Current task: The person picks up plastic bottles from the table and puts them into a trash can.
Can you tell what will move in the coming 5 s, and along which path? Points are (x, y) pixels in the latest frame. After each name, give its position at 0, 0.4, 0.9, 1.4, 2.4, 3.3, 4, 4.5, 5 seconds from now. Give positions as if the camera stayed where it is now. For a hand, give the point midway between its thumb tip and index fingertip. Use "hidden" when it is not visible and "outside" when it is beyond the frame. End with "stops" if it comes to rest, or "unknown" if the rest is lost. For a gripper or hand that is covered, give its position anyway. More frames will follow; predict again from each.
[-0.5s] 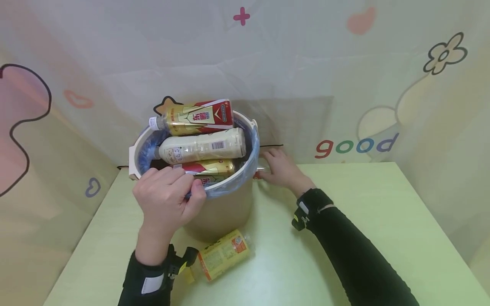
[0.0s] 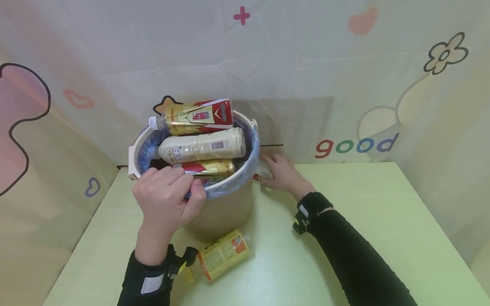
clear plastic bottle with red and white label: (262, 170) (264, 171) (273, 175) (287, 171) (285, 108) (184, 143) (182, 158) (185, 160) (187, 159)
left hand: (197, 185) (197, 185) (197, 185) (197, 185) (197, 187) (186, 191) stops
right hand: (262, 167) (267, 171) (279, 175) (291, 171) (294, 117) (205, 141) (202, 155) (212, 152) (236, 187)

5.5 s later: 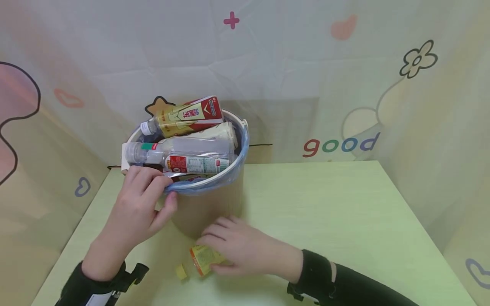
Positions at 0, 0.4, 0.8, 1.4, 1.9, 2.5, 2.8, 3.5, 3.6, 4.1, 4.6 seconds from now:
yellow-label bottle with yellow cap: (211, 253) (210, 255) (214, 260) (223, 259) (236, 253) (269, 234) (290, 193) (238, 105) (225, 106) (184, 117) (180, 116)
right hand: (211, 247) (209, 253) (213, 255) (220, 253) (232, 247) (262, 230) (280, 192) (232, 113) (220, 112) (182, 118) (179, 115)

